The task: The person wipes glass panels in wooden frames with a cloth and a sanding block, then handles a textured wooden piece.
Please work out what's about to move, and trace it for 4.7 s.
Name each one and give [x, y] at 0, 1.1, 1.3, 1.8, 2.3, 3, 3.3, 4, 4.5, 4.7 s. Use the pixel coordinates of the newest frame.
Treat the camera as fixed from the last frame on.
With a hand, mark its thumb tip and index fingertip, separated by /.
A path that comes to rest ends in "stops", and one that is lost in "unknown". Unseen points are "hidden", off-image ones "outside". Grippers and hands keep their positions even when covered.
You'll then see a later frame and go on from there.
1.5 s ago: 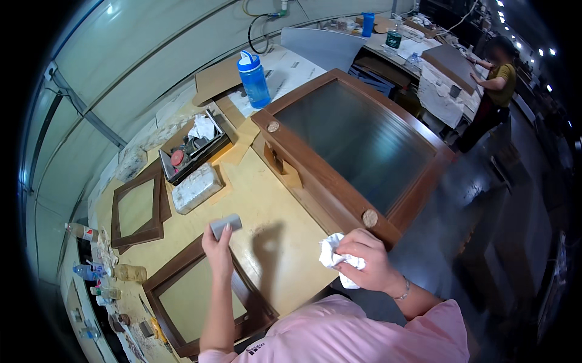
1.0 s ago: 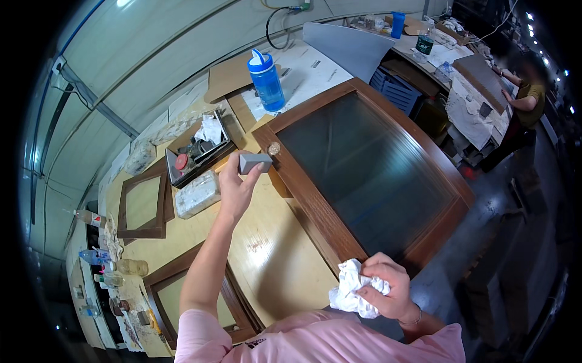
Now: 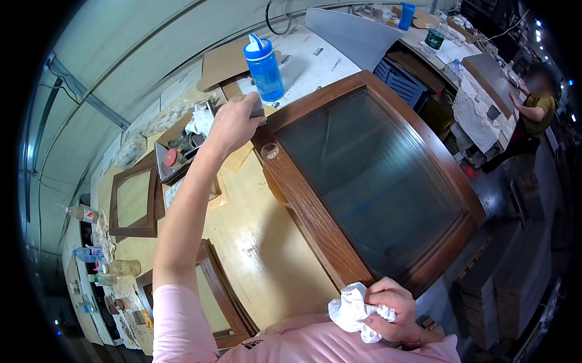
small grey sanding block: [256, 107] [184, 239] [181, 272] [182, 306] [184, 303] [183, 290] [214, 285] [401, 314] [401, 316] [395, 304]
white wiping cloth: [356, 312] [384, 300] [313, 148] [295, 130] [306, 159] [437, 292] [431, 291] [427, 269] stops
left hand: [262, 119]/[253, 107] [178, 237]/[181, 232] [176, 270]/[177, 265] [175, 307]/[178, 303] [177, 305]/[180, 299] [178, 289]/[182, 284] [216, 289]/[213, 276] [395, 315]/[411, 309] [392, 315]/[408, 309] [389, 310]/[404, 302]
right hand: [362, 318]/[364, 302] [387, 281]/[381, 266] [290, 96]/[291, 88] [262, 116]/[263, 105] [276, 159]/[273, 150] [434, 299]/[431, 290] [440, 273]/[439, 261] [430, 269]/[430, 262] stops

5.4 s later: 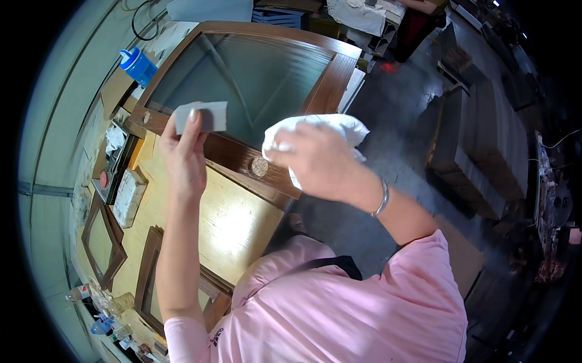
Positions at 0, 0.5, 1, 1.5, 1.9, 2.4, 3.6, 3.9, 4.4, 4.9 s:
small grey sanding block: [202, 117] [217, 123] [288, 157] [181, 189] [141, 277] [173, 338] [162, 349] [180, 358] outside outside
white wiping cloth: [314, 138] [321, 152] [330, 162] [322, 154] [311, 240] [240, 273] [234, 267] [233, 269] [180, 327] [193, 298]
small wood-framed glass door: [177, 289] [177, 289] [177, 289] [177, 289] [177, 289] [177, 289] [183, 296] [186, 293] [161, 324] [187, 293]
left hand: [193, 111]/[199, 104] [214, 114]/[215, 114] [288, 162]/[278, 145] [184, 186]/[176, 178] [135, 279]/[136, 275] [170, 339]/[168, 338] [161, 349]/[158, 347] [178, 362]/[179, 362] [180, 337]/[160, 324] [195, 303]/[195, 295]
right hand: [292, 161]/[273, 154] [317, 172]/[297, 167] [334, 150]/[316, 144] [313, 180]/[298, 170] [306, 239]/[301, 241] [212, 267]/[212, 259] [201, 261]/[206, 253] [200, 258]/[205, 250] [160, 314]/[161, 306] [198, 253]/[205, 249]

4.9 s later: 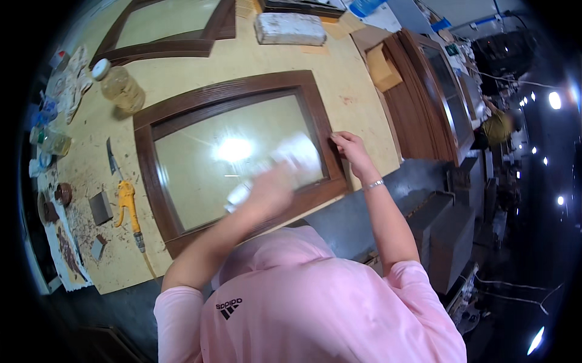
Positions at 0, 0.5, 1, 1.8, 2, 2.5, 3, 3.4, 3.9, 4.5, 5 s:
white wiping cloth: [277, 168] [290, 188] [277, 196] [222, 246] [289, 211] [178, 261] [155, 234] [171, 214] [169, 220] [175, 221] [175, 220]
yellow sheet of printed stickers: [383, 69] [383, 69] [383, 69] [383, 69] [383, 69] [383, 69] [383, 69] [383, 69] [382, 67] [324, 72] [268, 164]
left hand: [276, 175]/[280, 167] [286, 202]/[295, 188] [277, 212]/[279, 199] [238, 245]/[240, 234] [291, 218]/[296, 206] [161, 256]/[158, 242] [150, 239]/[143, 223] [203, 206]/[195, 183] [195, 215]/[188, 191] [223, 197]/[205, 168] [250, 176]/[230, 150]
right hand: [331, 135]/[331, 138] [315, 139]/[326, 137] [308, 137]/[322, 133] [306, 138]/[319, 132] [307, 138]/[320, 132] [310, 133]/[325, 127] [314, 130]/[328, 125] [314, 129]/[326, 128] [383, 84]/[386, 79] [348, 69]/[342, 68] [279, 168]/[265, 146]

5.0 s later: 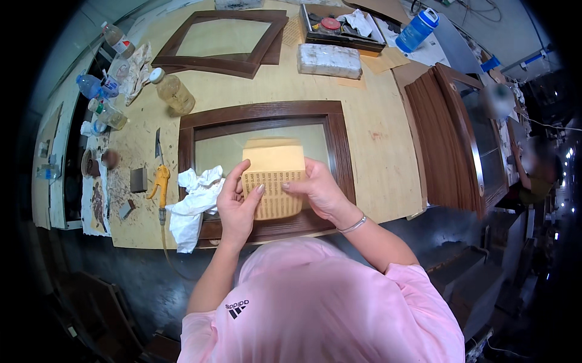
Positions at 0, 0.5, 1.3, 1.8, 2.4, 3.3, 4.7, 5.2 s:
yellow sheet of printed stickers: [274, 179] [281, 187] [292, 213] [289, 187] [292, 183] [298, 185] [282, 196] [274, 187]
left hand: [259, 186]/[248, 162] [268, 195]/[268, 184] [266, 195]/[260, 175] [263, 183]/[252, 171] [287, 192]/[285, 180] [285, 190]/[283, 184] [281, 204]/[278, 202] [272, 199]/[269, 198]
right hand: [283, 184]/[277, 164] [287, 194]/[281, 182] [294, 202]/[286, 194] [297, 195]/[291, 188] [295, 188]/[293, 185] [295, 186]/[292, 175] [286, 182]/[279, 181] [279, 184]/[272, 180]

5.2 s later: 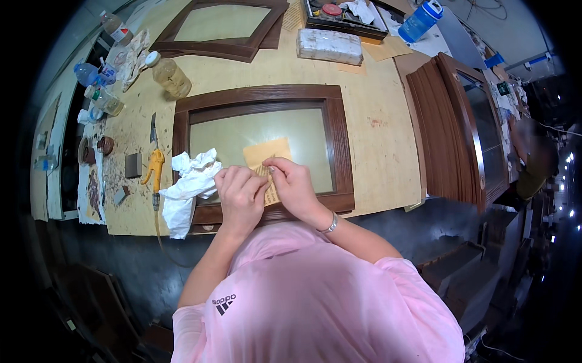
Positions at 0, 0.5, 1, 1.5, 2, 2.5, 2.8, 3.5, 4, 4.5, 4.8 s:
left hand: [266, 183]/[263, 182] [261, 185]/[260, 175] [262, 184]/[258, 174] [262, 184]/[257, 178] [263, 184]/[256, 184] [261, 182]/[258, 179] [261, 186]/[258, 185] [263, 184]/[259, 155] [253, 180]/[252, 157] [252, 180]/[252, 166] [258, 186]/[256, 167]
right hand: [273, 168]/[267, 163] [276, 166]/[270, 159] [269, 171]/[263, 163] [268, 176]/[258, 163] [270, 171]/[264, 164] [270, 171]/[264, 165] [272, 171]/[267, 165] [281, 167]/[272, 159] [267, 180]/[268, 160] stops

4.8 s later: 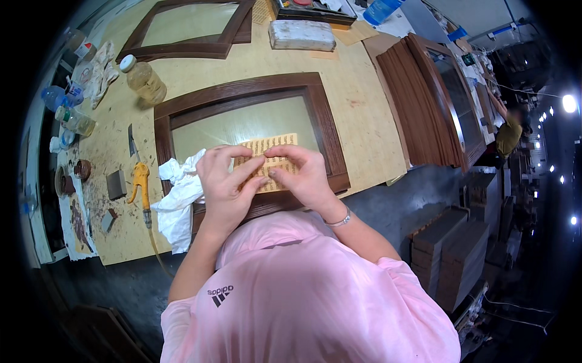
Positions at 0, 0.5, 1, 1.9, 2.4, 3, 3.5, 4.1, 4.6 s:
yellow sheet of printed stickers: [267, 162] [274, 162] [278, 157] [271, 162] [269, 165] [267, 162] [271, 164] stops
left hand: [261, 178]/[258, 160] [262, 179]/[260, 169] [261, 177]/[259, 172] [261, 181]/[258, 180] [235, 171]/[233, 163] [248, 179]/[244, 162] [246, 177]/[244, 169] [246, 181]/[247, 177] [250, 180]/[249, 174]
right hand: [272, 170]/[268, 153] [272, 173]/[264, 159] [271, 167]/[266, 160] [272, 165]/[267, 160] [277, 162]/[272, 158] [279, 159]/[274, 155] [278, 161]/[273, 158] [281, 158]/[277, 155] [279, 163]/[275, 159]

